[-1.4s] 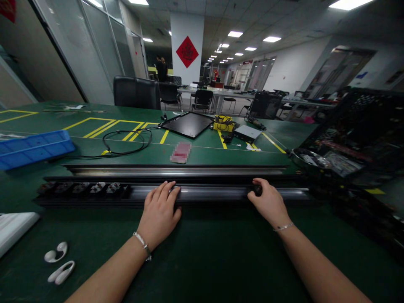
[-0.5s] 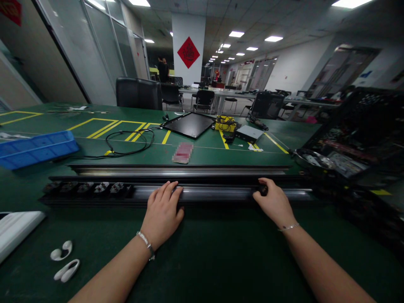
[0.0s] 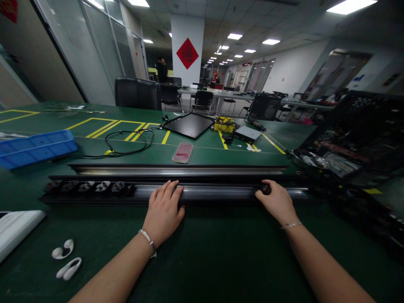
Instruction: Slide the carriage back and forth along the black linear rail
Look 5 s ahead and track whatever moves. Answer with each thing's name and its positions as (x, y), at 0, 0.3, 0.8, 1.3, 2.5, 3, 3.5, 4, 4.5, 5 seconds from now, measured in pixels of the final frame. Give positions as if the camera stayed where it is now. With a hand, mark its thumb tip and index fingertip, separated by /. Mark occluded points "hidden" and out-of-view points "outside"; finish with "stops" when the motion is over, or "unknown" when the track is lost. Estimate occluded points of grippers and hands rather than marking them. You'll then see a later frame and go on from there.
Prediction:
black socket carriage module: (266, 189) (267, 190) (267, 191) (270, 191) (272, 190) (272, 190) (276, 189) (278, 190) (281, 190) (282, 190)
right hand: (259, 190)/(261, 182) (259, 190)/(261, 185) (260, 190)/(264, 185) (262, 190)/(264, 184) (265, 191)/(266, 184) (265, 191)/(266, 184) (268, 191)/(269, 181) (269, 190)/(273, 182) (273, 191)/(275, 182) (275, 191)/(276, 183)

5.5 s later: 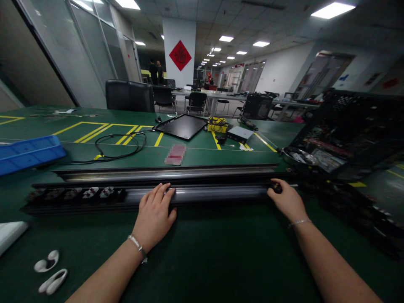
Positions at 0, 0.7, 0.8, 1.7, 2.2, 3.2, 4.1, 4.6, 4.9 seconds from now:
black socket carriage module: (276, 188) (278, 187) (279, 188) (284, 188) (287, 188) (293, 188) (295, 188) (297, 188) (300, 188)
right hand: (269, 189)/(271, 181) (271, 189)/(273, 182) (271, 189)/(274, 182) (276, 189)/(277, 181) (278, 188)/(281, 181) (284, 188)/(287, 182) (283, 187)/(293, 185) (285, 186)/(296, 185) (288, 187)/(298, 185)

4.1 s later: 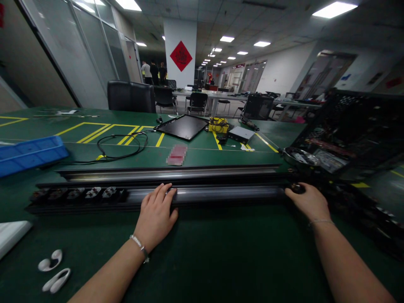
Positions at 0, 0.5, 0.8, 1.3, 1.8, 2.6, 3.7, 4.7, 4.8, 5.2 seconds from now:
black socket carriage module: (297, 189) (299, 188) (302, 188) (305, 189) (309, 189) (316, 189) hidden hidden hidden hidden
black socket carriage module: (110, 193) (110, 193) (110, 193) (110, 193) (110, 193) (110, 193) (110, 193) (99, 192) (100, 192) (114, 191)
left hand: (174, 206)/(177, 190) (173, 206)/(176, 190) (174, 206)/(176, 190) (173, 206)/(176, 190) (173, 206)/(176, 190) (174, 206)/(176, 191) (174, 206)/(177, 193) (118, 192)/(112, 187) (117, 191)/(114, 186) (127, 191)/(121, 185)
right hand: (285, 188)/(294, 185) (287, 187)/(298, 185) (289, 187)/(300, 186) (294, 188)/(302, 186) (299, 187)/(307, 186) (304, 187)/(314, 188) (323, 190)/(345, 182) (238, 194)/(232, 182) stops

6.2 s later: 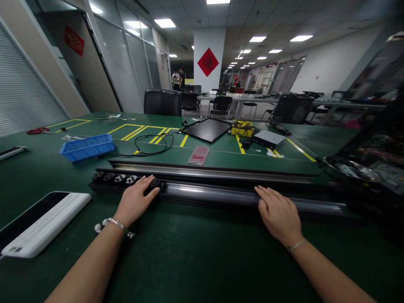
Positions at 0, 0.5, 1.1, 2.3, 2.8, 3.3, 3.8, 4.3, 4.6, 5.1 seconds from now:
black socket carriage module: (152, 183) (157, 184) (164, 184) (179, 186) (185, 187) (188, 188) (194, 188) (206, 190) (208, 190) (211, 190)
left hand: (158, 188)/(155, 178) (162, 195)/(158, 179) (169, 199)/(162, 180) (180, 204)/(176, 188) (181, 206)/(180, 190) (181, 206)/(181, 190) (189, 210)/(189, 191) (195, 211)/(199, 191) (196, 210)/(202, 191) (195, 210)/(203, 194)
right hand: (261, 199)/(255, 188) (261, 200)/(254, 188) (261, 200)/(254, 188) (261, 199)/(255, 188) (261, 200)/(255, 189) (261, 200)/(255, 188) (260, 199)/(255, 189) (261, 199)/(255, 188) (261, 199)/(254, 189) (207, 191)/(211, 184)

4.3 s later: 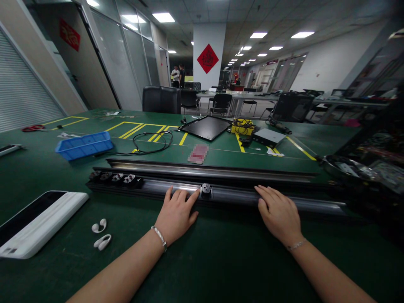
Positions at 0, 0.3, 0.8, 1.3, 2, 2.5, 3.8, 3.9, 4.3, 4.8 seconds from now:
black socket carriage module: (206, 189) (208, 189) (211, 189) (216, 191) (224, 191) (230, 191) (245, 192) (248, 193) (250, 194) (253, 194)
left hand: (195, 210)/(199, 191) (196, 209)/(201, 191) (195, 210)/(203, 193) (187, 197)/(182, 181) stops
right hand: (261, 199)/(255, 187) (261, 199)/(254, 188) (207, 190)/(211, 184) (211, 191)/(213, 186) (220, 192)/(221, 187) (225, 192)/(227, 187) (240, 194)/(245, 184) (241, 194)/(246, 185) (243, 194)/(247, 185) (247, 195)/(250, 188)

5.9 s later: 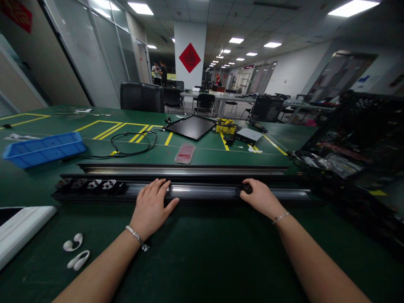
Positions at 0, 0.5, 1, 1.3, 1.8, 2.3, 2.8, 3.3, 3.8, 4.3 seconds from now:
black socket carriage module: (247, 188) (252, 188) (257, 190) (260, 189) (262, 190) (265, 189) (267, 189) (270, 190) stops
right hand: (242, 191)/(242, 184) (248, 191)/(247, 180) (253, 191)/(252, 182) (255, 191)/(254, 182) (256, 191)/(257, 184) (260, 192)/(259, 183) (262, 192)/(260, 183) (264, 191)/(262, 182) (264, 192)/(267, 184) (267, 192)/(268, 183)

